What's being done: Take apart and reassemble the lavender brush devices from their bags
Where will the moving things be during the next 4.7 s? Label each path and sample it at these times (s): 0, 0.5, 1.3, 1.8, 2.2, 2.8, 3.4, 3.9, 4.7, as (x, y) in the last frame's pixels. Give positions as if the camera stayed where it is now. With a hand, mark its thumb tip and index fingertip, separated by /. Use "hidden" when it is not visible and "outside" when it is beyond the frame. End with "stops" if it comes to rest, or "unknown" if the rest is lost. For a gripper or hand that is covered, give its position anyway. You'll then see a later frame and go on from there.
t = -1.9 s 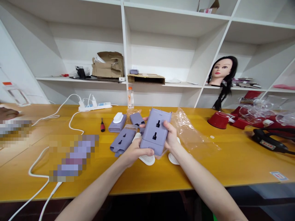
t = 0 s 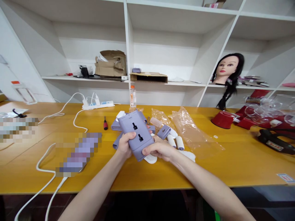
lavender brush body: (137, 134) (135, 135) (135, 132) (134, 131) (138, 134) (123, 128) (124, 128) (127, 127) (138, 137)
white oval brush pad: (151, 158) (151, 158) (151, 158) (151, 158) (151, 158) (151, 158) (140, 152) (153, 134) (130, 137)
left hand: (136, 133)/(142, 121) (131, 137)/(141, 123) (131, 125)/(139, 117) (129, 122)/(140, 121) (135, 124)/(145, 126) (115, 119)/(127, 116) (115, 119)/(127, 116) (118, 118)/(132, 115) (138, 126)/(147, 127)
right hand: (142, 153)/(148, 146) (141, 157)/(141, 146) (140, 148)/(149, 144) (148, 135)/(152, 146) (167, 130)/(170, 130) (160, 137)/(159, 132) (136, 164)/(142, 147) (155, 137)/(153, 130) (145, 142)/(144, 140)

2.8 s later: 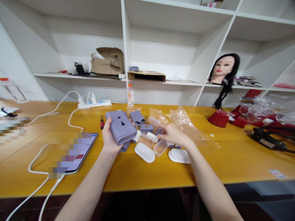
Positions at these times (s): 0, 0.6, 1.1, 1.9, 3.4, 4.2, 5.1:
lavender brush body: (121, 127) (121, 127) (124, 126) (136, 136) (140, 138) stops
white oval brush pad: (145, 152) (138, 152) (151, 133) (128, 137) (147, 134) (149, 134) (146, 133)
left hand: (113, 118)/(125, 115) (112, 118)/(124, 115) (115, 117)/(130, 114) (136, 125)/(145, 126) (135, 131)/(142, 128) (135, 131)/(143, 128) (136, 131)/(140, 128)
right hand: (158, 135)/(157, 131) (134, 163)/(140, 146) (153, 136)/(151, 129) (144, 141)/(142, 139) (146, 134)/(148, 123) (146, 135)/(147, 125) (147, 132)/(147, 124)

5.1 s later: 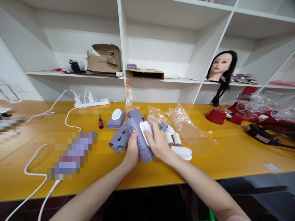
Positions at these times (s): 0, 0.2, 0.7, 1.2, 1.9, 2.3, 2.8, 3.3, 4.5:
lavender brush body: (140, 138) (139, 136) (142, 139) (143, 140) (143, 140) (138, 136) (141, 136) (144, 141) (134, 132)
white oval brush pad: (146, 131) (144, 130) (147, 131) (148, 132) (150, 132) (144, 133) (147, 132) (150, 132) (132, 125)
left hand: (135, 130)/(140, 127) (135, 126)/(141, 125) (137, 131)/(142, 128) (139, 133)/(143, 129) (140, 131)/(144, 127) (134, 126)/(140, 126) (137, 128)/(144, 128) (143, 134)/(146, 136) (127, 121)/(139, 119)
right hand: (147, 131)/(146, 122) (145, 131)/(144, 122) (148, 130)/(147, 120) (148, 129)/(148, 120) (149, 126)/(148, 119) (144, 128)/(142, 128) (148, 126)/(146, 125) (149, 127)/(148, 124) (161, 149)/(156, 142)

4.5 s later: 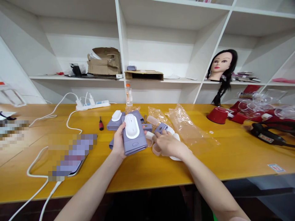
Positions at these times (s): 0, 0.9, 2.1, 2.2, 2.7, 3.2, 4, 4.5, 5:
lavender brush body: (134, 133) (136, 137) (144, 148) (145, 149) (145, 148) (145, 147) (145, 149) (145, 152) (139, 141)
white oval brush pad: (131, 126) (135, 131) (148, 150) (149, 152) (149, 150) (149, 149) (151, 153) (148, 155) (143, 140)
white lint roller: hidden hidden (165, 115) (161, 118) (155, 120) (154, 120) (157, 127) (157, 131) hidden
right hand: (161, 150)/(155, 143) (154, 143)/(156, 137) (167, 117)/(173, 113) (163, 120)/(169, 116) (158, 121)/(156, 116) (157, 121)/(155, 117) (160, 131)/(152, 119) (165, 135)/(155, 127) (158, 119)/(154, 115)

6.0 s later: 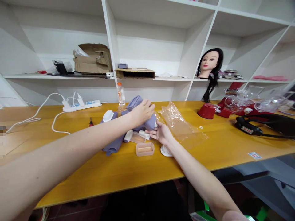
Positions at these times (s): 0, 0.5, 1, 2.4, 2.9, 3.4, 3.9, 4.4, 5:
lavender brush body: (141, 114) (125, 122) (135, 149) (131, 153) (132, 154) (131, 146) (117, 126) (121, 129) (133, 147)
white oval brush pad: hidden hidden (138, 149) (132, 155) (132, 159) (129, 142) (111, 118) (118, 121) (135, 142)
white lint roller: hidden (166, 113) (161, 113) (149, 136) (148, 139) (142, 123) hidden hidden (145, 124)
clear plastic cap: (137, 139) (137, 139) (137, 139) (137, 139) (137, 139) (137, 139) (137, 139) (139, 136) (146, 116)
left hand: (149, 116)/(153, 116) (136, 131)/(133, 114) (133, 146)/(142, 134) (133, 142)/(142, 135) (132, 144)/(143, 134) (130, 129)/(138, 132) (107, 116)/(119, 114) (114, 117)/(126, 115) (133, 131)/(140, 133)
right hand: (156, 120)/(152, 123) (168, 112)/(168, 113) (161, 115)/(162, 105) (149, 139)/(141, 127) (150, 138)/(140, 126) (156, 118)/(149, 116) (150, 130)/(148, 130) (142, 132)/(142, 132) (150, 122)/(147, 120)

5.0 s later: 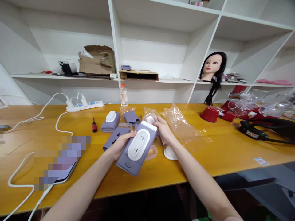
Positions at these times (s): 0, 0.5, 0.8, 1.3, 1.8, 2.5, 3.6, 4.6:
lavender brush body: (137, 149) (136, 149) (134, 148) (132, 148) (137, 147) (181, 175) (227, 148) (208, 146)
white oval brush pad: (139, 144) (139, 147) (138, 146) (136, 146) (139, 144) (187, 169) (228, 141) (202, 138)
white lint roller: (149, 126) (150, 128) (145, 124) (145, 124) (148, 124) (194, 148) hidden hidden
clear plastic cap: (150, 118) (150, 121) (146, 123) (145, 123) (149, 122) (196, 148) (256, 159) (228, 150)
left hand: (137, 133)/(144, 135) (139, 135)/(142, 134) (139, 134)/(144, 129) (136, 132)/(139, 122) (139, 131)/(142, 125) (185, 150)/(190, 164) (194, 145)/(194, 137) (191, 137)/(195, 127)
right hand: (154, 124)/(151, 122) (150, 122)/(147, 117) (149, 124)/(143, 117) (149, 127)/(141, 117) (155, 120)/(149, 111) (202, 153)/(187, 139) (251, 151)/(246, 148) (212, 147)/(225, 146)

